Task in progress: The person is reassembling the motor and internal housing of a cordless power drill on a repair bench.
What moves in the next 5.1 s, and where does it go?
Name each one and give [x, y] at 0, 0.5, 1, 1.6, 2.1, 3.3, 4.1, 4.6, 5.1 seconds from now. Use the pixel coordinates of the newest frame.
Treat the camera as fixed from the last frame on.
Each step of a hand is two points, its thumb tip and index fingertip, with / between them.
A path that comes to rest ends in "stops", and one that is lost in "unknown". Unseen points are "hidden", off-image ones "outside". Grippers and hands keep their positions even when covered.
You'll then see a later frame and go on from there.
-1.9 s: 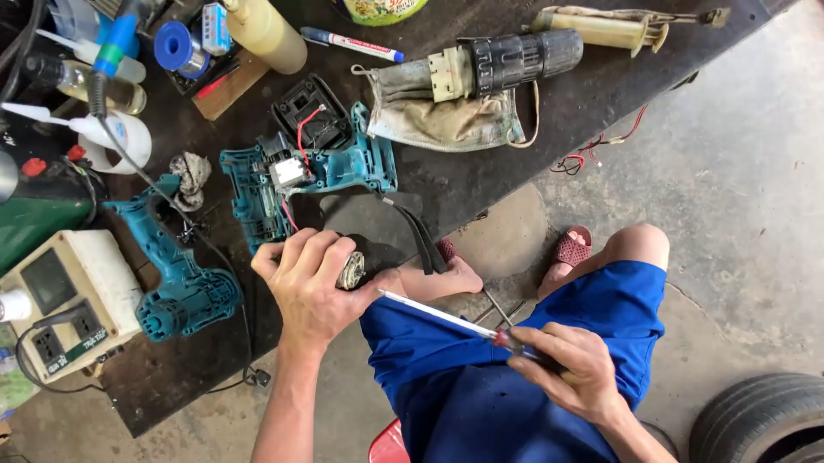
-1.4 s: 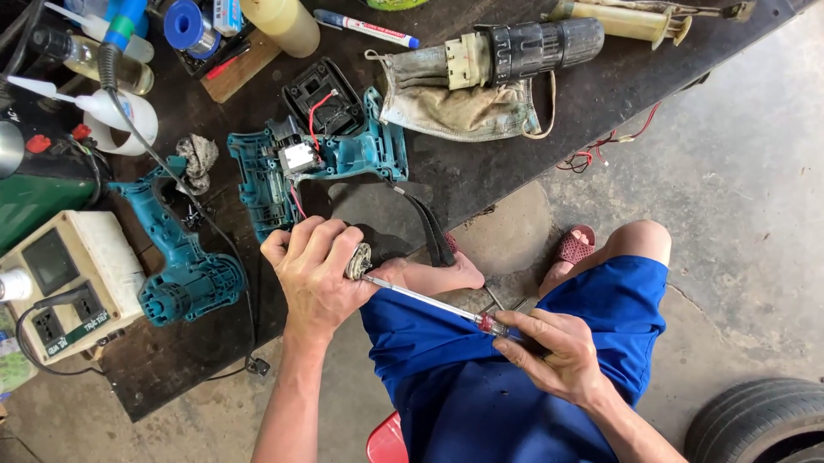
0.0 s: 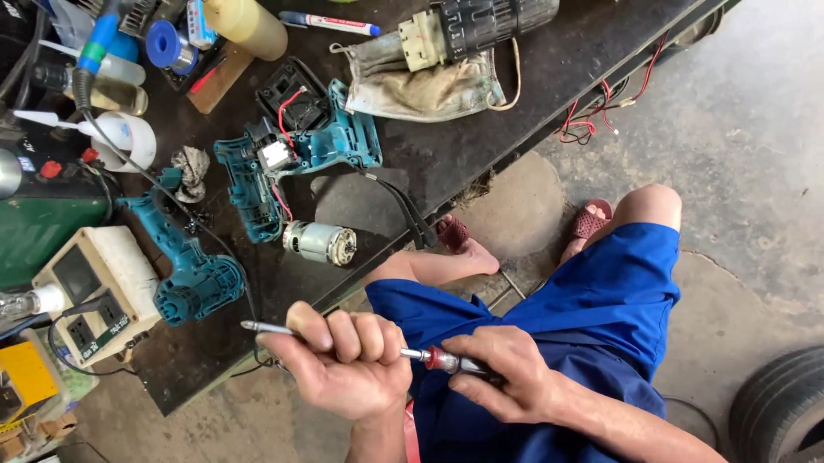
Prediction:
screwdriver with red and black handle: [402, 352] [393, 347] [391, 349] [451, 297] [439, 292] [422, 302] [426, 308] [436, 287] [430, 283]
left hand: [267, 336]/[326, 345] [252, 341]/[277, 306] [277, 319]/[323, 340] [376, 263]/[332, 222] [377, 240]/[331, 224] [372, 236]/[330, 230] [377, 249]/[331, 230] [359, 231]/[336, 230] [354, 230]/[336, 228]
right hand: [450, 382]/[442, 342] [440, 371]/[434, 334] [430, 375]/[420, 354] [481, 319]/[475, 295] [471, 313]/[465, 286] [461, 309]/[431, 307] [462, 331]/[440, 307] [471, 308]/[451, 291] [469, 291]/[446, 290]

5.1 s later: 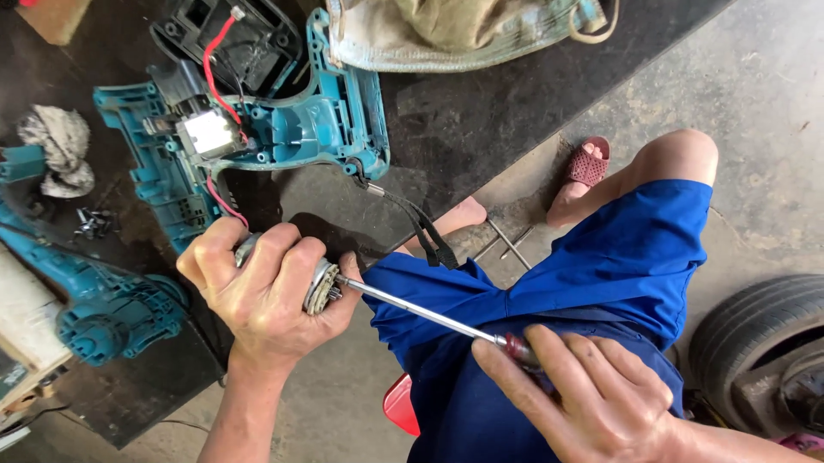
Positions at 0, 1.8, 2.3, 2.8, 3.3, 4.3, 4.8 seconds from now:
silver cylindrical drill motor: [296, 274] hidden [307, 261] [314, 258] [302, 274] [354, 315] [339, 337]
black and cream gearbox with chuck: outside outside outside outside [588, 130] [456, 263] [441, 281]
left hand: [343, 252]/[315, 250] [327, 238]/[294, 205] [335, 287]/[297, 239] [333, 282]/[287, 244] [344, 312]/[280, 262] [380, 340]/[346, 318] [378, 360]/[327, 342]

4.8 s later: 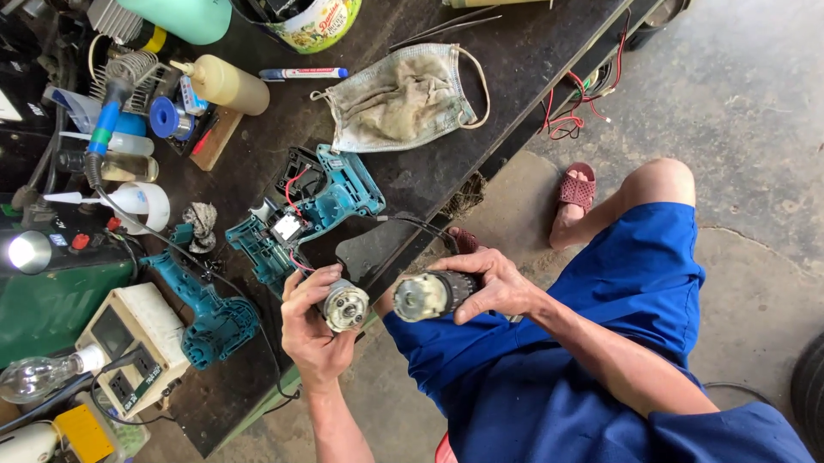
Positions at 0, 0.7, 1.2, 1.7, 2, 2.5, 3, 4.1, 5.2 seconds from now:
silver cylindrical drill motor: [341, 304] [346, 286] [344, 265] [343, 268] [347, 262] [219, 231] [222, 242] [230, 236] [244, 259]
black and cream gearbox with chuck: [435, 295] [436, 285] [464, 263] [476, 273] [473, 282] [480, 278] [491, 281] [371, 201] [296, 190]
teal drill housing half with switch and wires: [305, 219] [305, 219] [305, 219] [305, 219] [305, 219] [297, 233] [314, 223] [287, 234] [220, 250]
left hand: [362, 311]/[328, 294] [368, 292]/[335, 275] [365, 273]/[324, 251] [354, 305]/[316, 303] [353, 283]/[320, 251] [204, 260]/[206, 222] [214, 245]/[219, 231] [209, 253]/[203, 226] [248, 279]/[217, 248]
right hand: [457, 321]/[429, 274] [453, 312]/[433, 264] [475, 297]/[467, 247] [483, 307]/[475, 256] [480, 314]/[471, 262] [491, 311]/[480, 261] [502, 311]/[490, 262] [385, 242]/[364, 171] [297, 204]/[273, 167]

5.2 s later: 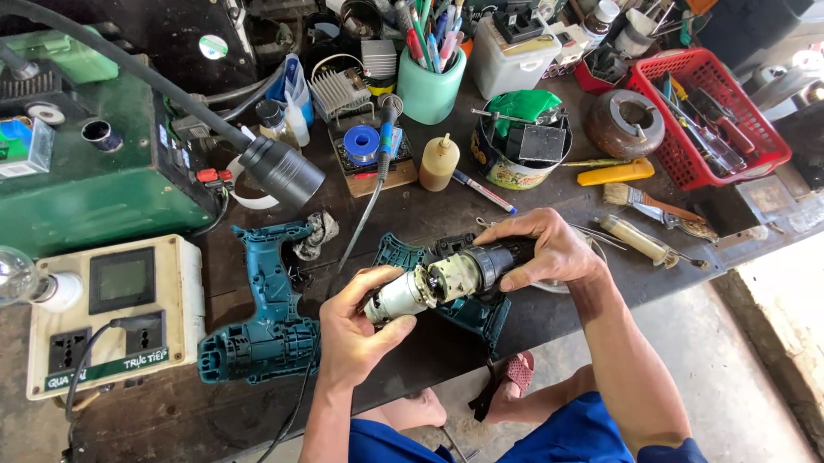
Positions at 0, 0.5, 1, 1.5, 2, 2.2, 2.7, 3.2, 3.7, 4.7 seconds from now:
silver cylindrical drill motor: [403, 296] [404, 310] [405, 317] [409, 322] [412, 322] [413, 322] [401, 327] [388, 317] [393, 315] [371, 294]
black and cream gearbox with chuck: [476, 269] [477, 282] [478, 290] [483, 295] [483, 295] [483, 295] [482, 305] [532, 282] [510, 275] [451, 236]
left hand: [412, 318]/[402, 275] [409, 333]/[406, 288] [413, 338]/[412, 296] [413, 344]/[417, 298] [417, 344]/[420, 296] [416, 346]/[418, 296] [405, 351]/[411, 302] [390, 343]/[398, 291] [396, 339]/[401, 289] [393, 303]/[370, 268]
right hand: [502, 285]/[477, 243] [507, 302]/[482, 256] [500, 313]/[480, 266] [505, 319]/[490, 271] [506, 318]/[492, 270] [506, 317]/[492, 270] [507, 329]/[489, 277] [558, 307]/[535, 253] [546, 293]/[505, 254] [485, 239]/[459, 223]

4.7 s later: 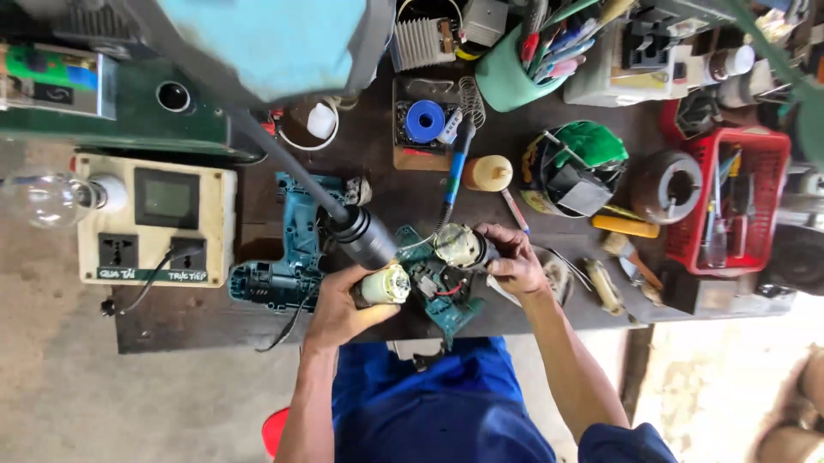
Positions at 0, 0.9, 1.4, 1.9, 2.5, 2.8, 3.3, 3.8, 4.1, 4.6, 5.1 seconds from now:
silver cylindrical drill motor: [382, 287] [423, 301] [413, 303] [415, 300] [402, 285] [404, 306] [412, 317] [407, 288] [420, 302] [418, 315] [433, 306]
black and cream gearbox with chuck: [463, 247] [491, 277] [481, 274] [482, 270] [479, 256] [486, 268] [504, 287] [505, 285] [503, 286] [493, 292] [499, 278]
left hand: [398, 308]/[389, 271] [442, 317]/[428, 278] [434, 320]/[419, 280] [433, 317]/[421, 276] [424, 304]/[410, 264] [432, 325]/[413, 282] [434, 331]/[417, 297] [426, 305]/[413, 268] [437, 319]/[424, 280] [438, 329]/[425, 288] [456, 318]/[438, 278]
right hand: [490, 268]/[475, 236] [515, 298]/[491, 257] [507, 299]/[486, 260] [501, 290]/[486, 247] [495, 273]/[483, 236] [508, 289]/[491, 247] [528, 308]/[508, 264] [529, 305]/[510, 262] [528, 305]/[507, 263] [516, 312]/[495, 266] [524, 300]/[500, 256]

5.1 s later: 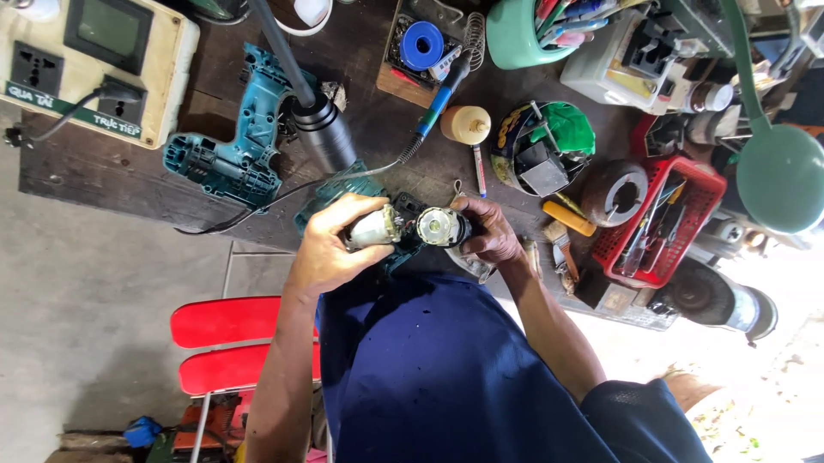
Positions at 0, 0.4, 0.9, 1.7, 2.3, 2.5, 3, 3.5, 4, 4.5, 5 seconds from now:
silver cylindrical drill motor: [375, 228] [382, 227] [377, 228] [350, 237] [348, 242] [345, 241] [347, 242] [363, 244] [373, 246] stops
black and cream gearbox with chuck: [444, 228] [448, 226] [447, 221] [450, 229] [447, 232] [446, 233] [445, 237] [440, 241] [433, 244] stops
left hand: [393, 245]/[388, 202] [400, 245]/[399, 202] [398, 246]/[395, 203] [361, 266]/[356, 216] [356, 270]/[351, 222] [354, 270]/[349, 222] [355, 271]/[349, 224] [373, 273]/[368, 227] [385, 274]/[382, 228] stops
right hand: [460, 253]/[452, 207] [463, 251]/[455, 208] [466, 247]/[452, 207] [470, 251]/[456, 209] [470, 254]/[455, 213] [469, 256]/[453, 212] [468, 260]/[451, 217] [461, 266]/[447, 221] [451, 268]/[442, 221] stops

